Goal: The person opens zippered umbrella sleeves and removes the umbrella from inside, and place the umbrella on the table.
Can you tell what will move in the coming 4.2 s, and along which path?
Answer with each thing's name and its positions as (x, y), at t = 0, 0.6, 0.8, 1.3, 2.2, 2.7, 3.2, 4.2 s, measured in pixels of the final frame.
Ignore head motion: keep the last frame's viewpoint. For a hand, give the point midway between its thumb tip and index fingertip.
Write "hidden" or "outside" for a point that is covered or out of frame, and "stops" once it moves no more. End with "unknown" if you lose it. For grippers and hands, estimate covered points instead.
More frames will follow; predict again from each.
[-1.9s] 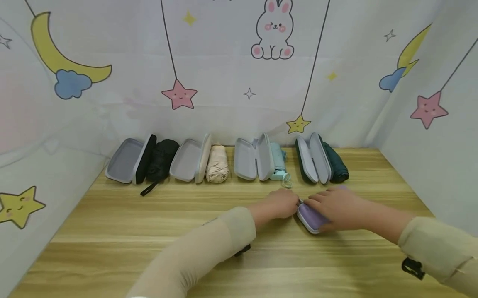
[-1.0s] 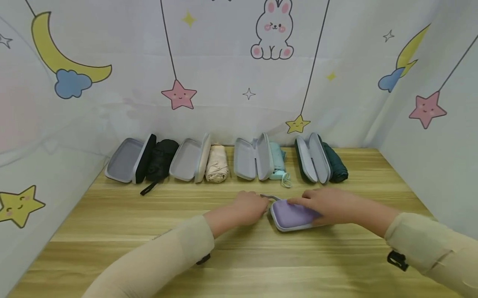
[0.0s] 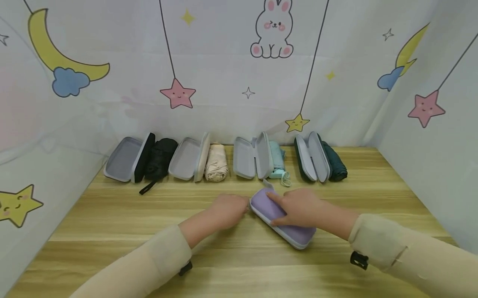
purple zippered umbrella case: (283, 218) (274, 220) (271, 219) (264, 218) (253, 212) stops
left hand: (241, 210) (236, 203) (234, 202) (236, 213) (229, 240) (238, 244) (244, 186) (259, 183)
right hand: (265, 208) (265, 215) (272, 222) (263, 221) (251, 216) (248, 218) (239, 242) (246, 251)

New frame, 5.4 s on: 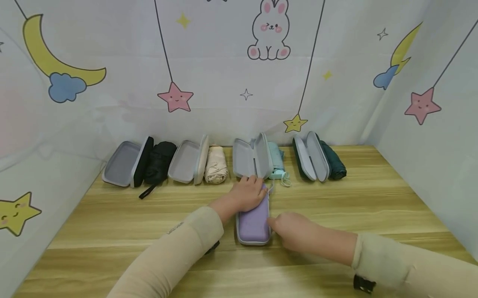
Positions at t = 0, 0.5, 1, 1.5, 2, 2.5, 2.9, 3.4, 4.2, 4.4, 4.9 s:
purple zippered umbrella case: (253, 214) (253, 214) (254, 213) (254, 213) (253, 213) (253, 213) (255, 210) (258, 211) (266, 215) stops
left hand: (260, 184) (259, 185) (259, 185) (259, 185) (251, 183) (241, 182) (238, 185) (239, 189) (235, 202) stops
right hand: (275, 230) (273, 214) (269, 199) (266, 206) (245, 225) (237, 233) (242, 230) (255, 229) (246, 212) (245, 212) (243, 210)

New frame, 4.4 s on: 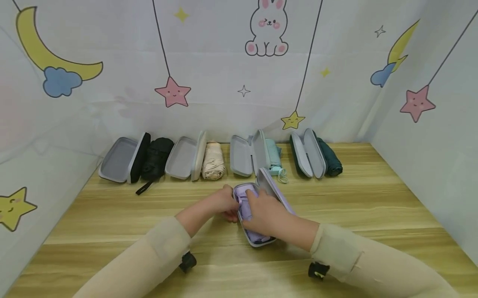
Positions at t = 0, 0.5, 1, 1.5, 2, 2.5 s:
purple zippered umbrella case: (262, 211) (261, 210) (257, 211) (252, 210) (247, 209) hidden
folded purple umbrella: (253, 214) (254, 214) (252, 202) (271, 185) (294, 198) hidden
left hand: (231, 199) (233, 201) (230, 195) (223, 192) (219, 192) unknown
right hand: (241, 208) (239, 206) (241, 188) (260, 170) (281, 181) unknown

